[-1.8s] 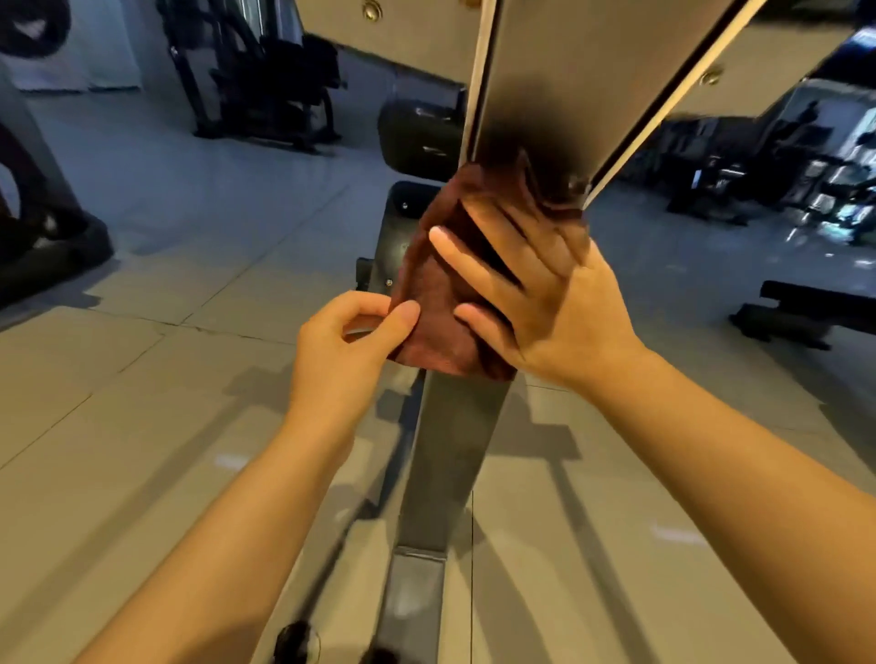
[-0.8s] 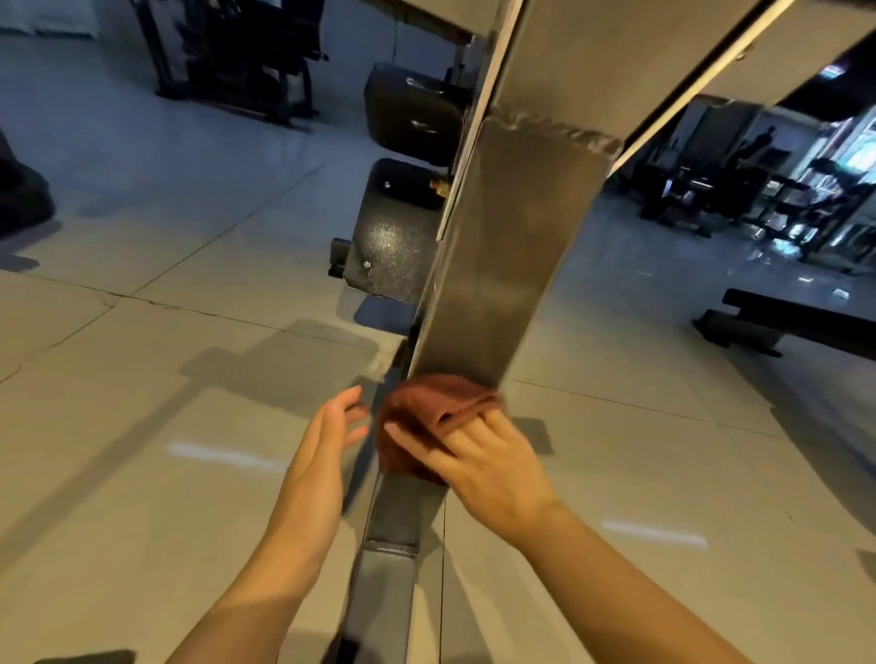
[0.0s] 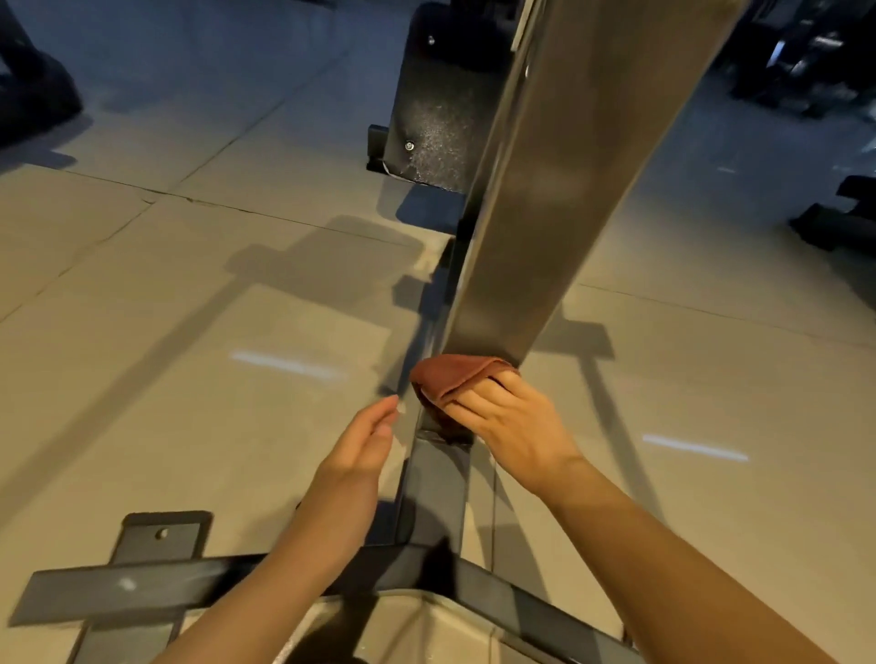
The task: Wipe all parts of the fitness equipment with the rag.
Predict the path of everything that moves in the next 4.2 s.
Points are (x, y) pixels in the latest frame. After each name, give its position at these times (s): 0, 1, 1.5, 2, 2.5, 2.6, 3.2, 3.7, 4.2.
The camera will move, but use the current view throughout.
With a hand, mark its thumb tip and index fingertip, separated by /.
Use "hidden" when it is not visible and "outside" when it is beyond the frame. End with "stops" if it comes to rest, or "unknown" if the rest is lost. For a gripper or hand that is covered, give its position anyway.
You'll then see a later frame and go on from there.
reddish-brown rag: (458, 383) (464, 387) (433, 465) (476, 567) (463, 562) (446, 545) (579, 637) (214, 576) (321, 569)
left hand: (386, 420)/(404, 394) (385, 562)/(395, 510) (367, 566)/(371, 543) (373, 588)/(377, 561) (414, 610)/(413, 562) (407, 609)/(408, 557) (374, 647)/(379, 598) (78, 616)/(68, 571) (7, 640)/(14, 578)
right hand: (491, 411)/(453, 384) (483, 404)/(445, 386) (427, 490)/(420, 474) (490, 580)/(461, 558) (448, 608)/(445, 555) (428, 603)/(423, 545) (565, 658)/(576, 603) (141, 621)/(167, 546) (310, 601)/(303, 532)

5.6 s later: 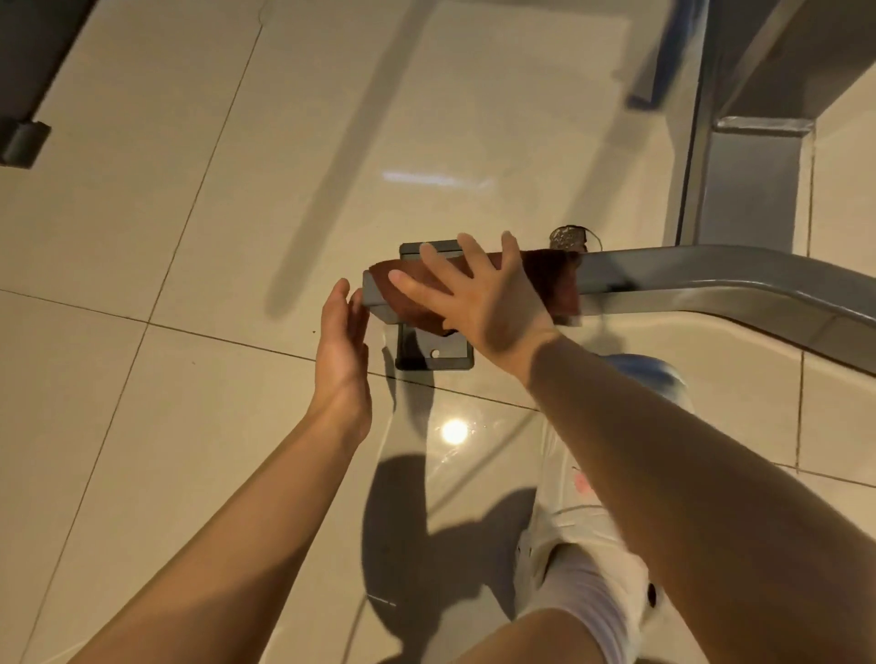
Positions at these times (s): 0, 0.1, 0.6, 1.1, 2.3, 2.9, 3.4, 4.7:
reddish-brown rag: (472, 290) (525, 287) (745, 269) outside (481, 278) (613, 265) (559, 275) outside
left hand: (340, 289)/(351, 272) (340, 290)/(351, 273) (364, 296)/(364, 274) (390, 291)/(363, 262) (365, 272)/(350, 249) (388, 275)/(370, 250) (402, 279)/(381, 251) (645, 281)/(630, 237)
right hand: (444, 326)/(398, 265) (481, 319)/(447, 257) (660, 300)/(660, 224) (798, 313)/(808, 246) (403, 294)/(401, 254) (526, 276)/(550, 275) (474, 277)/(492, 266) outside

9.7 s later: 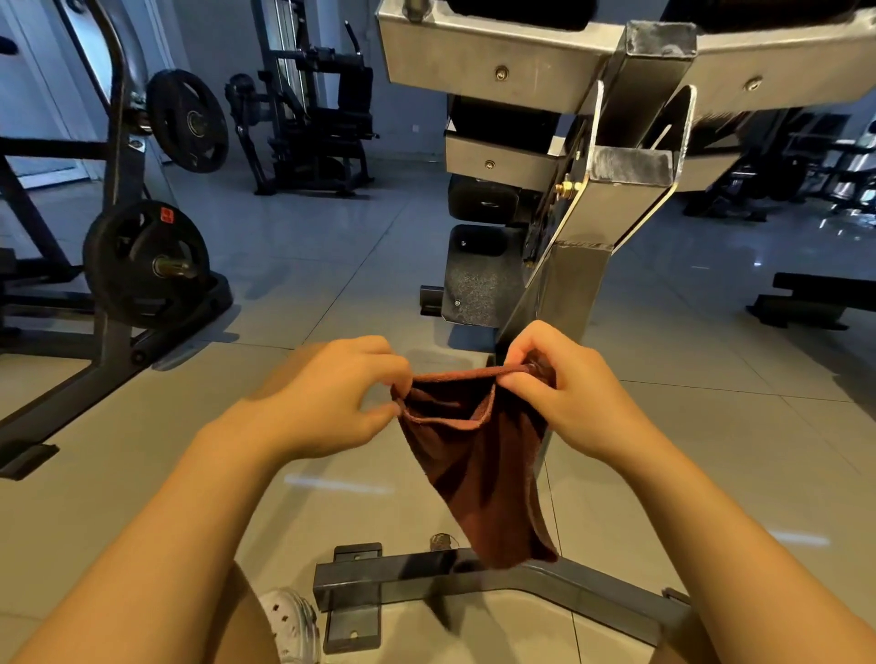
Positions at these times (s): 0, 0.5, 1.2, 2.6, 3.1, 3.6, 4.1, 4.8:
reddish-brown rag: (482, 459) (477, 472) (470, 460) (476, 426) (434, 466) (521, 393) (549, 420) (411, 458)
left hand: (409, 411)/(412, 401) (422, 374)/(433, 377) (436, 361)/(413, 357) (433, 336)/(431, 342) (473, 332)/(480, 328) (509, 413)/(496, 364) (476, 390)/(473, 394) (450, 372)/(454, 350)
right hand: (501, 372)/(511, 371) (530, 370)/(529, 362) (533, 396)/(496, 389) (546, 357)/(542, 370) (479, 369)/(485, 330) (534, 254)/(511, 260) (632, 329)/(623, 345) (461, 400)/(427, 399)

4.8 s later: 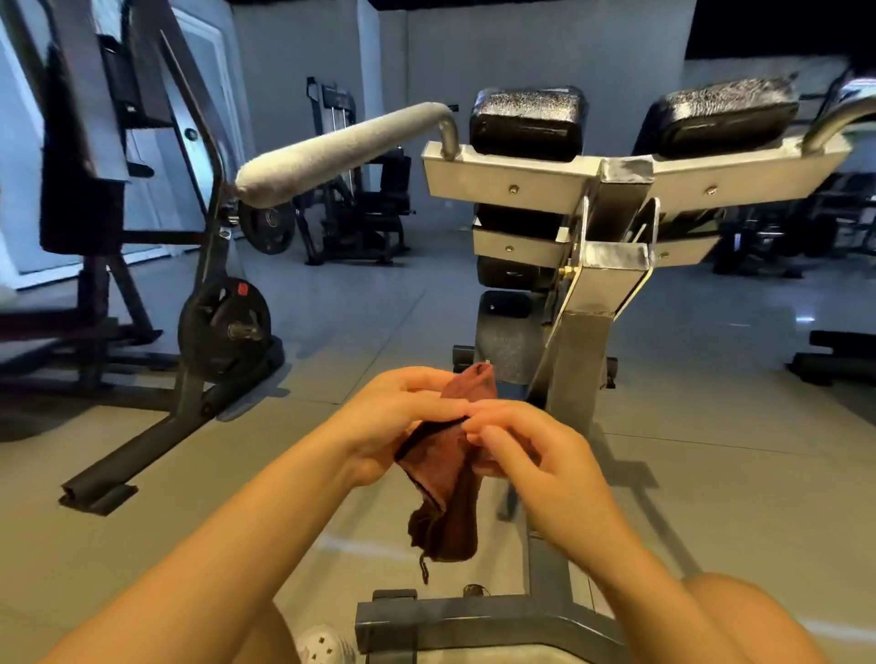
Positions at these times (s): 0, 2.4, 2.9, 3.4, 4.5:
reddish-brown rag: (448, 465) (442, 137) (432, 132) (418, 125) (392, 129)
right hand: (481, 425)/(458, 423) (414, 94)/(404, 120) unknown

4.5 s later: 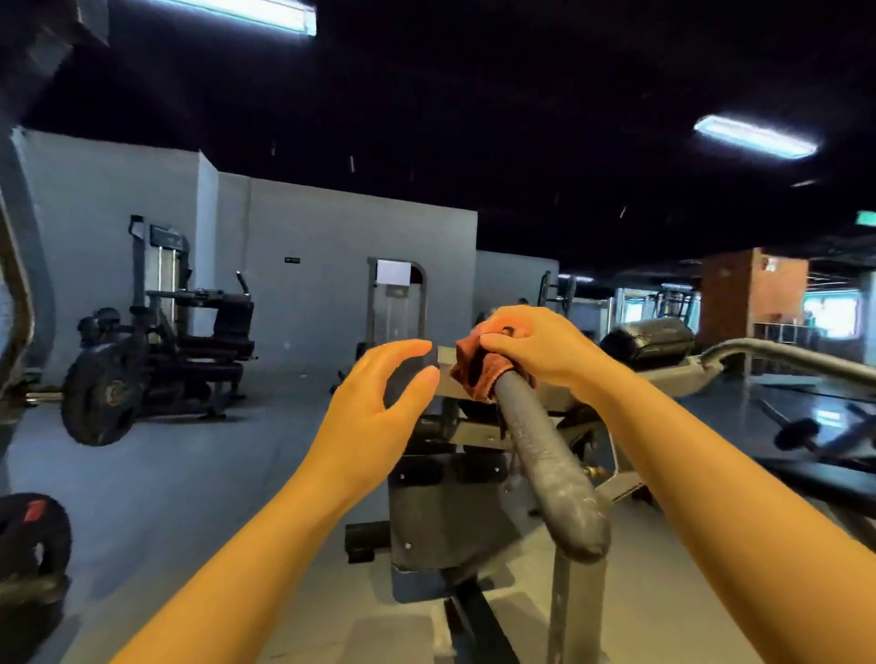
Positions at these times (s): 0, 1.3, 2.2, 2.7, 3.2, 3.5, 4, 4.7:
reddish-brown rag: (486, 363) (386, 458) (378, 428) (511, 411) (508, 354) (500, 351) (523, 432) (534, 425)
left hand: (433, 368)/(441, 337) (383, 334)/(380, 325) (370, 380)/(408, 366) (526, 312)/(531, 305) (423, 347)/(444, 325) (433, 354)/(456, 329) (426, 363)/(440, 327) (435, 366)/(447, 330)
right hand: (476, 335)/(474, 352) (445, 391)/(436, 380) (423, 361)/(394, 352) (486, 361)/(533, 355) (490, 349)/(506, 321) (512, 364)/(482, 321) (525, 435)/(551, 377) (544, 440)/(546, 371)

